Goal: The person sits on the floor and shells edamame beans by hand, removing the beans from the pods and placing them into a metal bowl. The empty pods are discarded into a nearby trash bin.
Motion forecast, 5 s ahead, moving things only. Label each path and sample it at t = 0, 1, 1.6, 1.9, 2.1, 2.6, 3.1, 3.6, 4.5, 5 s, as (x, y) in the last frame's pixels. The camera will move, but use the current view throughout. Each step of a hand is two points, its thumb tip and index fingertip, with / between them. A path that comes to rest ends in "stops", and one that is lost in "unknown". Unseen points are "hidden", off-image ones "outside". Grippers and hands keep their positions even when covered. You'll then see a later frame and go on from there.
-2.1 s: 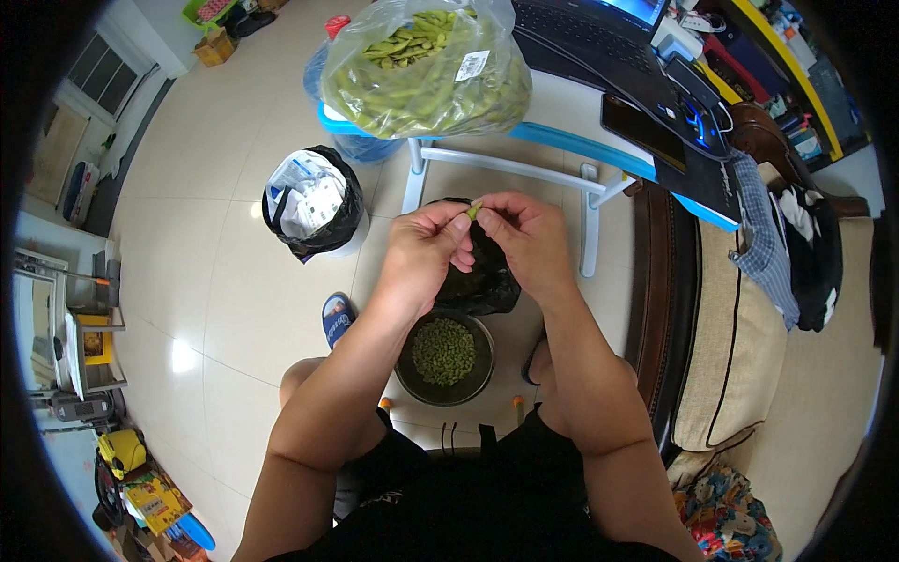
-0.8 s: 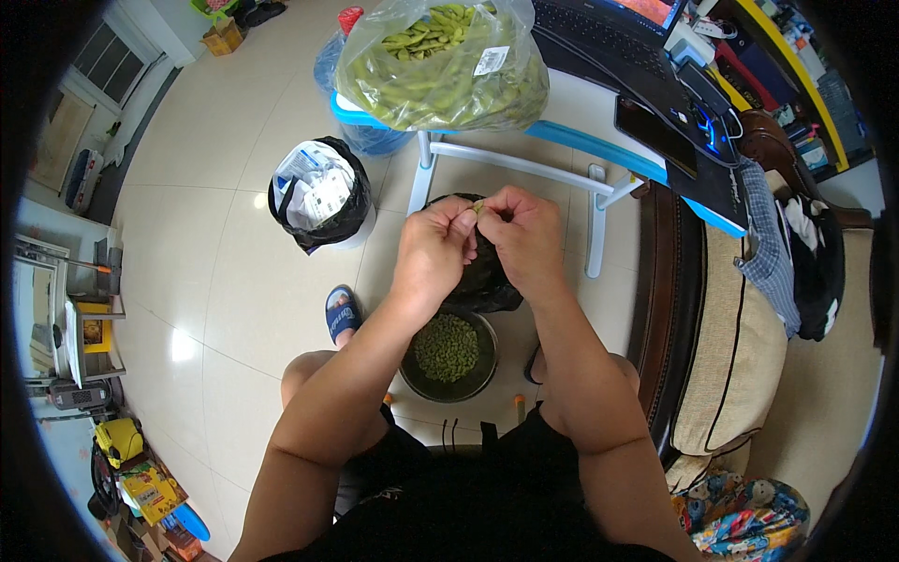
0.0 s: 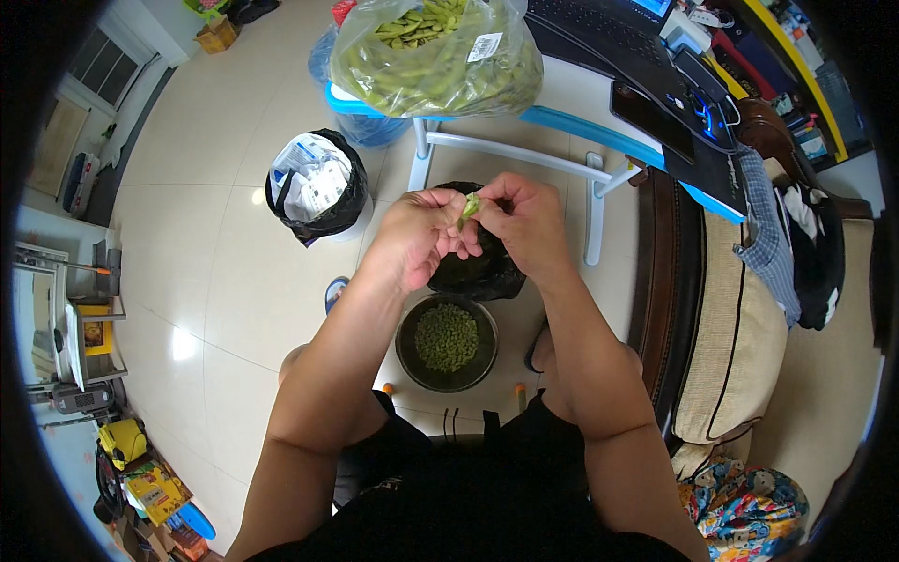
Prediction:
green edamame pod: (468, 209) (470, 214) (489, 214) (473, 216) hidden hidden hidden hidden hidden hidden
left hand: (464, 195)/(474, 214) (470, 197)/(473, 219) (480, 211)/(484, 198) (468, 251)/(467, 245) (455, 317)/(460, 308) (454, 338)/(458, 333) (462, 303)/(457, 296) (466, 216)/(468, 217) (476, 208)/(480, 214) (476, 212)/(478, 220)
right hand: (478, 205)/(479, 208) (479, 191)/(479, 205) (490, 188)/(484, 201) (481, 206)/(486, 203) (487, 196)/(491, 195) (424, 24)/(423, 19) (462, 11)/(471, 9) (477, 220)/(474, 217) (489, 213)/(485, 209) (488, 217)/(487, 219)

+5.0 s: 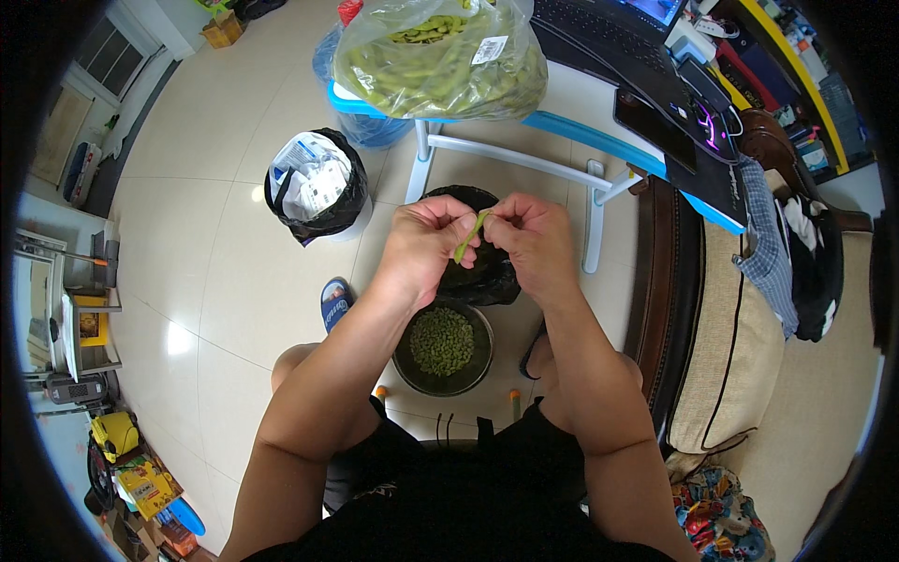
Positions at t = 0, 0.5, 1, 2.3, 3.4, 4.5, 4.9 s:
green edamame pod: (469, 236) (471, 237) (462, 235) (485, 234) (465, 215) (462, 227) (423, 221)
left hand: (475, 216)/(478, 224) (479, 229)/(479, 233) (471, 211)/(478, 226) (484, 238)/(480, 234) (486, 220)/(481, 209) (453, 215)/(456, 213) (412, 214)/(413, 209)
right hand: (487, 221)/(487, 223) (485, 222)/(488, 224) (488, 215)/(491, 219) (488, 216)/(488, 226) (494, 200)/(488, 211) (480, 212)/(477, 219) (469, 231)/(475, 237)

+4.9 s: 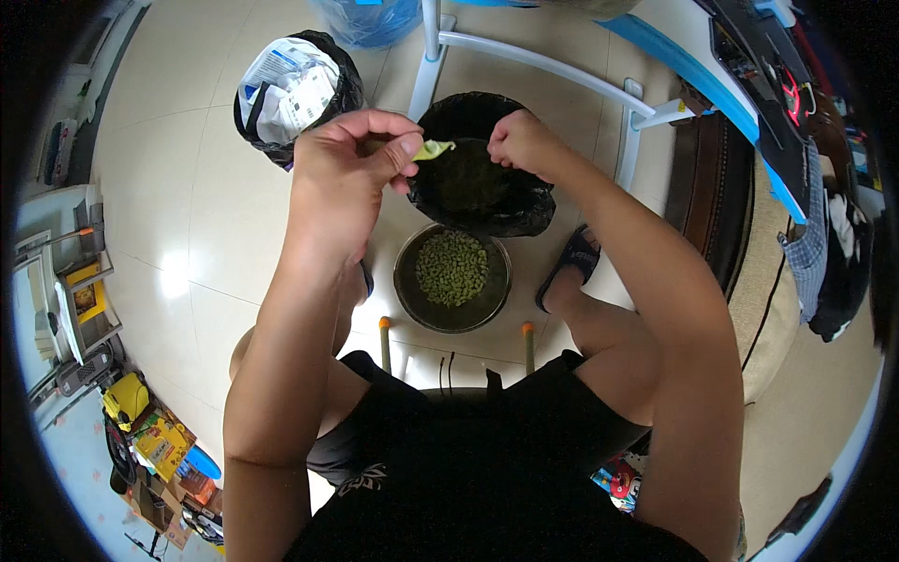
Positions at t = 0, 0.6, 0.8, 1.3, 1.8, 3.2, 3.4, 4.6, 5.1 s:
green edamame pod: (433, 149) (403, 155) (396, 153) (403, 181) (389, 192) (395, 196) (397, 197) (435, 182) (508, 160)
left hand: (417, 139)/(418, 132) (392, 146)/(395, 114) (383, 144)/(389, 118) (400, 161)/(404, 153) (395, 166)/(398, 163) (399, 169)/(405, 168) (401, 171)/(407, 170) (434, 154)/(434, 153) (496, 143)/(505, 133)
right hand: (489, 149)/(497, 156) (483, 181)/(485, 185) (481, 173)/(481, 178) (481, 180)/(481, 185) (466, 190)/(466, 192) (455, 220)/(455, 222) (455, 216)/(454, 217) (478, 194)/(472, 195) (503, 180)/(499, 195)

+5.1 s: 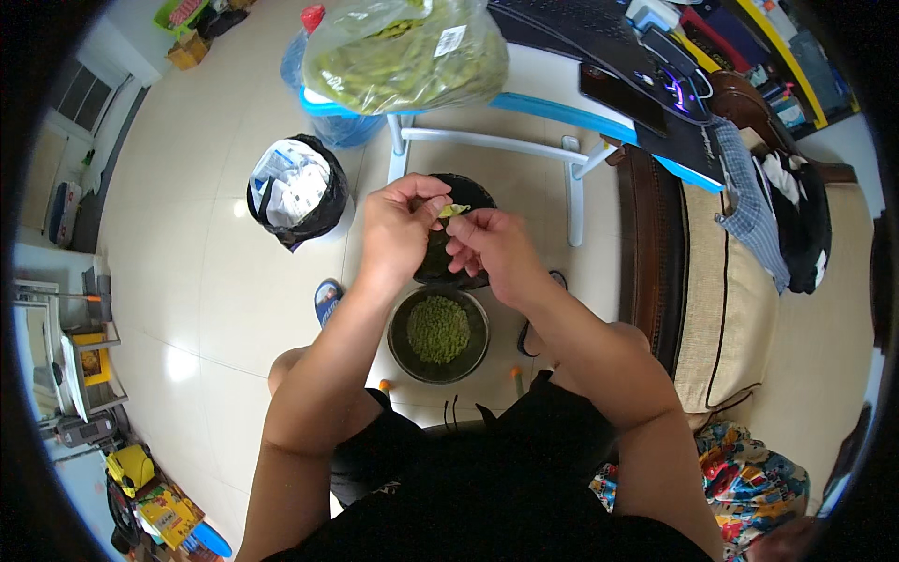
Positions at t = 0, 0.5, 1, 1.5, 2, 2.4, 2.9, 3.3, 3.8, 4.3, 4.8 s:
green edamame pod: (452, 211) (458, 197) (451, 201) (449, 202) (450, 206) (445, 192) (443, 193) (447, 201) (447, 189) stops
right hand: (451, 224)/(451, 237) (462, 197)/(457, 197) (452, 199)/(454, 199) (456, 201)/(454, 196) (456, 204)/(459, 198) (448, 212)/(457, 210) (447, 209)/(458, 207) (456, 205)/(458, 204) (450, 197)/(457, 203) (449, 184)/(455, 198) (453, 181)/(454, 200)

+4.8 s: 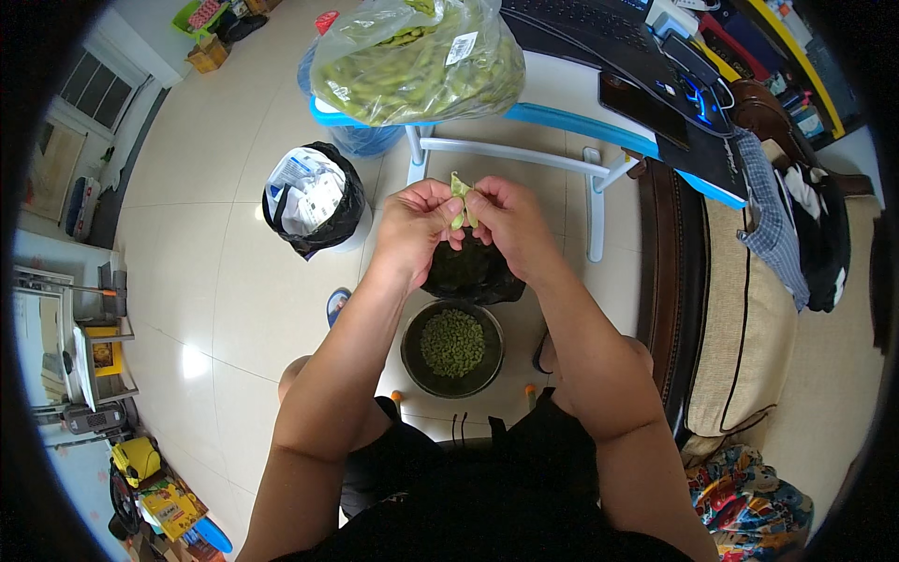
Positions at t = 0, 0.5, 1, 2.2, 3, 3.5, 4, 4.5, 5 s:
clear plastic bag of edamame pods: (419, 60) (419, 60) (419, 60) (419, 60) (419, 60) (419, 60) (419, 60) (415, 50) (420, 23)
green edamame pod: (461, 201) (474, 221) (469, 206) (483, 192) (484, 193) hidden hidden hidden hidden
left hand: (461, 200)/(464, 205) (471, 216)/(468, 203) (464, 211)/(465, 204) (457, 205)/(463, 210) (466, 277)/(467, 266) (446, 344)/(442, 341) (464, 240)/(466, 210) (386, 40)/(379, 30) (345, 9)/outside
right hand: (468, 195)/(469, 215) (476, 199)/(472, 209) (478, 196)/(472, 206) (472, 200)/(470, 212) (476, 198)/(477, 203) (469, 214)/(474, 192) (428, 50)/(422, 45) (419, 57)/(423, 42) outside

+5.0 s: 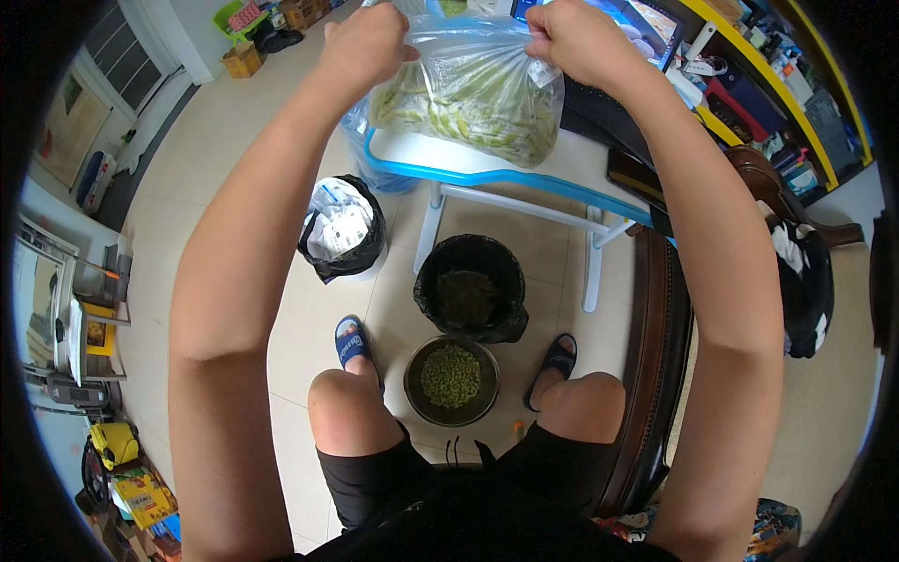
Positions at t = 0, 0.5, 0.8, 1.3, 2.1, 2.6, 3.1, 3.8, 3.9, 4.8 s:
clear plastic bag of edamame pods: (468, 87) (472, 110) (468, 100) (470, 110) stops
green edamame pod: hidden hidden hidden hidden (490, 218) (475, 263) (480, 277) stops
left hand: (412, 67)/(395, 50) (421, 164)/(416, 145) (413, 145)/(416, 133) (458, 213)/(456, 202) (482, 245)/(488, 232) (474, 258)/(478, 258) (483, 270)/(484, 270) (484, 266)/(490, 274) (484, 266)/(490, 274) (481, 255)/(487, 255)
right hand: (531, 59)/(548, 49) (514, 188)/(527, 168) (519, 160)/(523, 152) (502, 74)/(504, 68) (499, 228)/(510, 223) (486, 263)/(489, 255) (491, 265)/(489, 261) (490, 263)/(489, 264) (490, 263)/(489, 264) (492, 255)/(496, 256)

